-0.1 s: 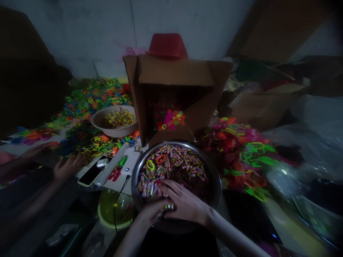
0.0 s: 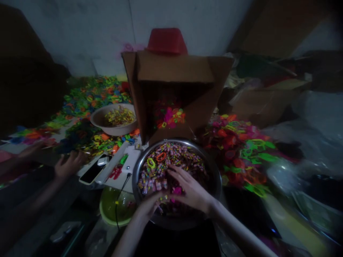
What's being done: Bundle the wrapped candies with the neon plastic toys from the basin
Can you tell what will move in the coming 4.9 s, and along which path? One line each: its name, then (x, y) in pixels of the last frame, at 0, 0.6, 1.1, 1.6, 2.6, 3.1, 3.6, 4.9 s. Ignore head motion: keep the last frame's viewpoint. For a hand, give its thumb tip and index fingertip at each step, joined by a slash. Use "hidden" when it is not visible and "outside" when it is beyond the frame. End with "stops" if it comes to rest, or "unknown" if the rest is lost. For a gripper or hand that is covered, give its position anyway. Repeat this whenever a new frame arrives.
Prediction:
pink plastic toy: (176, 193) (176, 192) (179, 182) (176, 186) (174, 192) (233, 139) hidden hidden
orange plastic toy: (161, 156) (161, 156) (161, 156) (161, 156) (161, 156) (161, 156) (161, 156) (173, 181)
handful of wrapped candies: (162, 200) (158, 188) (159, 191) (161, 190) (159, 190) (155, 186) (154, 186) (156, 190)
left hand: (167, 192)/(165, 187) (165, 193)/(163, 182) (166, 193)/(163, 181) (168, 195)/(165, 182) (169, 197)/(167, 185) (164, 184)/(164, 183) (162, 188)/(159, 184) (159, 192)/(157, 183)
right hand: (170, 197)/(168, 173) (177, 197)/(178, 193) (176, 192)/(173, 174) (174, 189)/(166, 182) (171, 194)/(169, 192) (236, 142)/(238, 134) (163, 170)/(164, 153) (172, 185)/(165, 178)

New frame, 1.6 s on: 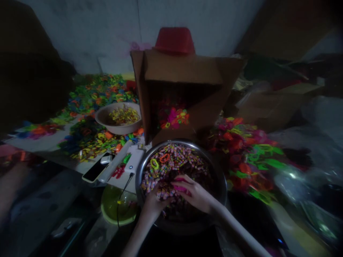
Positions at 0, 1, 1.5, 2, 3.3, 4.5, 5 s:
pink plastic toy: (181, 188) (178, 195) (243, 142) hidden hidden hidden hidden
orange plastic toy: (165, 158) (165, 158) (165, 158) (165, 158) (178, 184) (184, 187) hidden
handful of wrapped candies: (165, 192) (163, 192) (159, 187) (158, 187) (160, 191) (162, 196) (161, 192)
left hand: (172, 197)/(169, 184) (173, 199)/(171, 187) (169, 186)/(168, 184) (166, 190)/(163, 185) (163, 194)/(161, 184) (164, 196)/(164, 186) (165, 193)/(161, 185)
right hand: (179, 192)/(170, 184) (175, 196)/(173, 194) (246, 147)/(247, 137) (167, 171)/(168, 154) (176, 187)/(170, 180) (183, 191)/(184, 191) (205, 153)/(205, 143)

